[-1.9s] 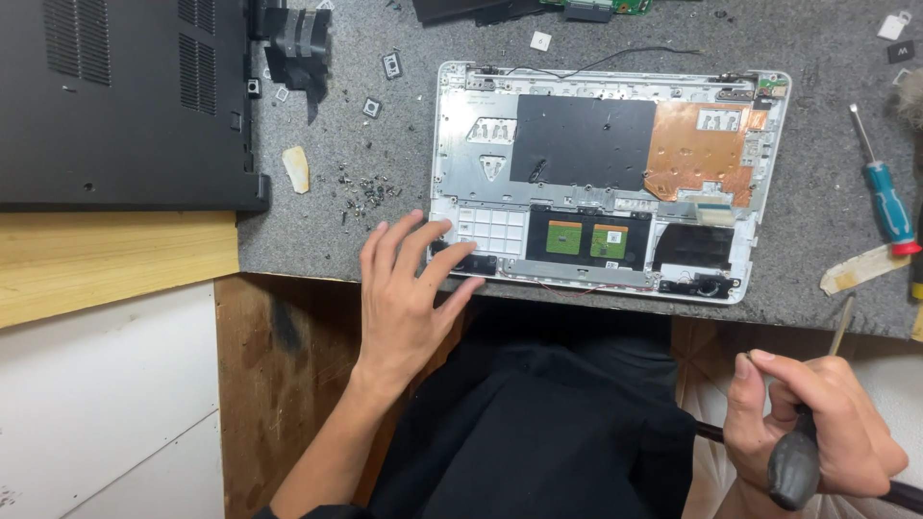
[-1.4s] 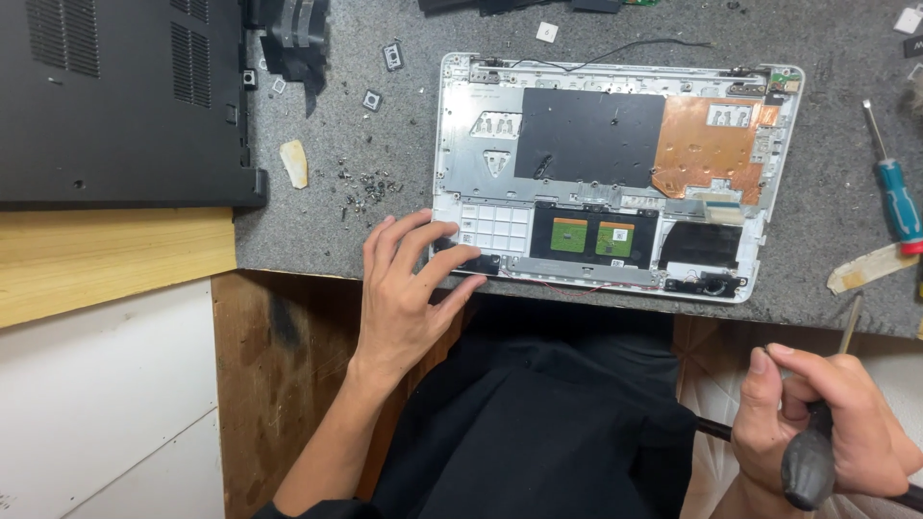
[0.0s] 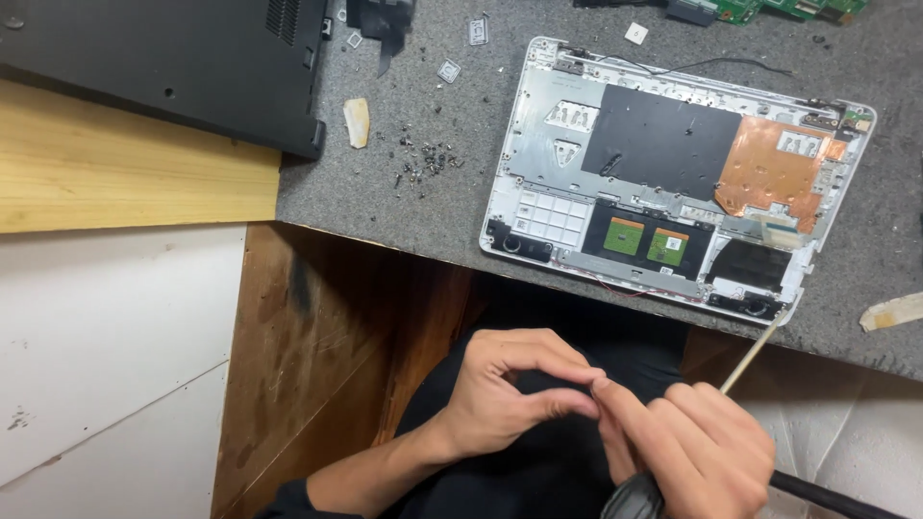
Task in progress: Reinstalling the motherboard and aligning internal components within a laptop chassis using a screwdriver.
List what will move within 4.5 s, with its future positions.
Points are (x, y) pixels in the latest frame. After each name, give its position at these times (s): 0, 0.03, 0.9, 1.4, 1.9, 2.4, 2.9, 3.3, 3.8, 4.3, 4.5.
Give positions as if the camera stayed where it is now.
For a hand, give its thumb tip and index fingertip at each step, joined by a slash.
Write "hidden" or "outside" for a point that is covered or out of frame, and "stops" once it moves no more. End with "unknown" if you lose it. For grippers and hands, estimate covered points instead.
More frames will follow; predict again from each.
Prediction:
long black-handled screwdriver: (660, 464) (653, 462) outside (792, 395) (719, 336) (639, 290) (607, 264) (602, 250) (610, 239) (607, 236) (621, 229)
left hand: (595, 412)/(595, 381) (592, 406)/(589, 379) (525, 270)/(527, 262) (538, 248)/(544, 250) (540, 248)/(543, 247) (439, 204)/(438, 199) (537, 261)/(537, 258) (570, 251)/(580, 241) (581, 252)/(583, 253) (580, 253)/(573, 250) (594, 263)/(569, 236)
right hand: (596, 406)/(600, 380) (588, 402)/(594, 371) outside (743, 345)/(731, 347) (668, 284)/(666, 306) (608, 312)/(591, 319) (589, 289)/(551, 312) (569, 250)/(574, 242) (575, 247)/(552, 212) (565, 256)/(560, 228) (575, 239)/(579, 214)

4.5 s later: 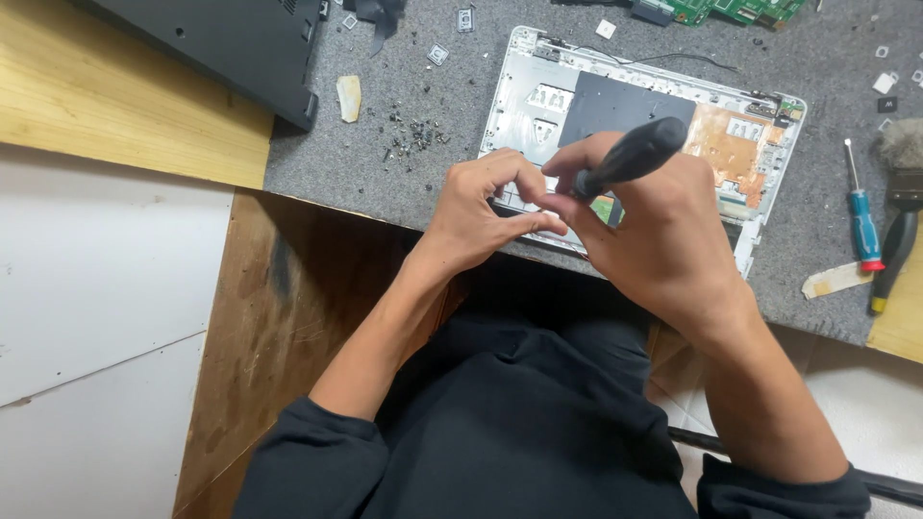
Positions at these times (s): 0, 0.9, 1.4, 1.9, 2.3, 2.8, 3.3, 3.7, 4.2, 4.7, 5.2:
long black-handled screwdriver: (590, 183) (748, 211) (651, 205) (642, 198) (604, 174) (622, 182) (591, 181) (613, 196) (609, 196) (602, 197) (759, 195)
left hand: (566, 228)/(544, 202) (439, 184)/(437, 160) (529, 223)/(530, 214) (529, 220)/(528, 214) (527, 216)/(537, 207) (523, 229)/(535, 208) (528, 224)/(535, 217) (538, 225)/(557, 210) (538, 221)/(558, 202) (558, 232)/(552, 199) (476, 197)/(482, 174)
right hand: (549, 196)/(554, 168) (641, 195)/(680, 186) (593, 204)/(604, 207) (587, 200)/(600, 201) (571, 185)/(575, 174) (579, 190)/(585, 190) (545, 195)/(571, 189) (553, 202)/(581, 203) (563, 205)/(572, 205) (562, 203)/(567, 162) (640, 191)/(693, 170)

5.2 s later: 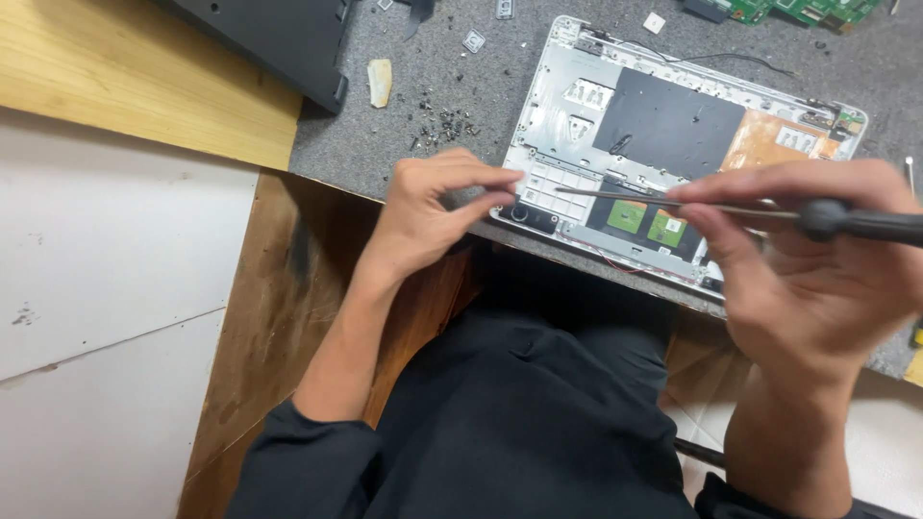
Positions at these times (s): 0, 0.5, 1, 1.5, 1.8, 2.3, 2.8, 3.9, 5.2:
long black-handled screwdriver: (819, 219) (837, 227) (876, 244) (910, 263) (918, 267) (783, 241) (722, 252) (662, 283) (641, 296)
left hand: (506, 195)/(513, 172) (458, 186)/(452, 177) (538, 208)/(528, 199) (559, 215)/(547, 212) (557, 219)/(552, 193) (546, 224)/(563, 171) (544, 222)/(558, 195) (552, 221)/(559, 193) (552, 219)/(567, 193)
right hand: (684, 203)/(747, 187) (722, 203)/(781, 201) (758, 208)/(812, 214) (780, 218)/(841, 232) (783, 220)/(850, 233) (683, 224)/(725, 226) (645, 232)/(673, 233) (606, 249)/(619, 264) (595, 257)/(604, 278)

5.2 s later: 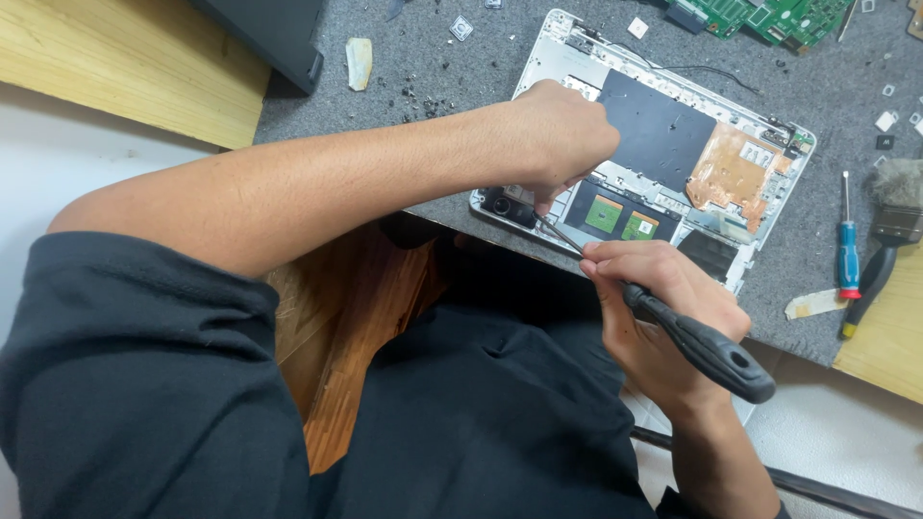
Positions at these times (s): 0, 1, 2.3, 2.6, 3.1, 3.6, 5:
long black-handled screwdriver: (635, 296) (648, 216) (586, 203) (626, 224) (821, 335) (855, 423) (841, 397)
left hand: (532, 214)/(548, 190) (563, 235)/(577, 225) (556, 210)/(555, 207) (533, 233)/(542, 199) (425, 177)/(420, 167) (412, 158)/(409, 158) (416, 101)/(418, 115)
right hand: (589, 255)/(599, 277) (582, 215)/(612, 216) (540, 203)/(562, 207) (556, 218)/(576, 216) (764, 283)/(773, 297) (898, 442)/(856, 403) (887, 399)/(833, 371)

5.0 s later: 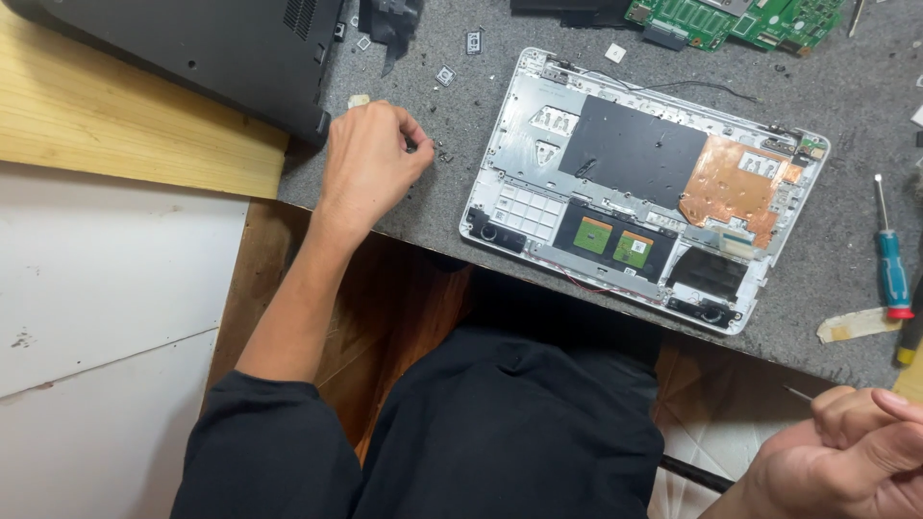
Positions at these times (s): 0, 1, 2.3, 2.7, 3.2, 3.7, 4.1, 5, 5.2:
long black-handled screwdriver: (880, 430) (726, 410) (749, 340) (711, 335) (779, 319) outside outside outside outside
left hand: (418, 141)/(422, 153) (648, 354)/(648, 360) (633, 362)/(627, 363) (639, 364)/(635, 363) (658, 370)/(654, 370) (706, 346)/(712, 334) (836, 359)/(876, 368) (816, 348)/(843, 361) (816, 349)/(839, 360)
right hand: outside/(874, 401) (661, 361)/(671, 362) (751, 344)/(753, 320) (747, 341)/(745, 327) (746, 321)/(782, 366) (902, 376)/(866, 358) outside outside/(895, 367) outside/(896, 366)

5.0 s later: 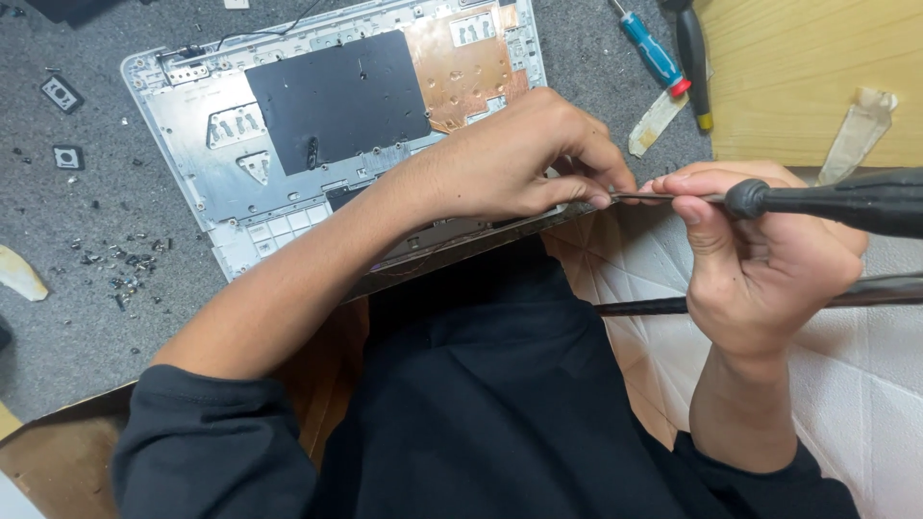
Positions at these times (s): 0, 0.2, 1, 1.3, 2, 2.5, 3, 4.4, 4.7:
long black-handled screwdriver: (746, 199) (743, 195) (755, 158) (759, 157) (726, 212) (731, 208) (734, 214) (637, 279) (637, 295)
left hand: (610, 202)/(636, 201) (611, 203)/(634, 201) (610, 193)/(634, 192) (610, 191)/(633, 187) (580, 183)/(621, 200) (584, 183)/(623, 198) (605, 196)/(632, 207) (567, 253)/(605, 265) (570, 270)/(597, 274)
right hand: (685, 180)/(672, 186) (683, 179)/(672, 185) (684, 144)/(678, 157) (687, 142)/(685, 153) (649, 183)/(665, 191) (653, 182)/(671, 190) (626, 193)/(658, 176) (578, 264)/(595, 270) (596, 293)/(583, 281)

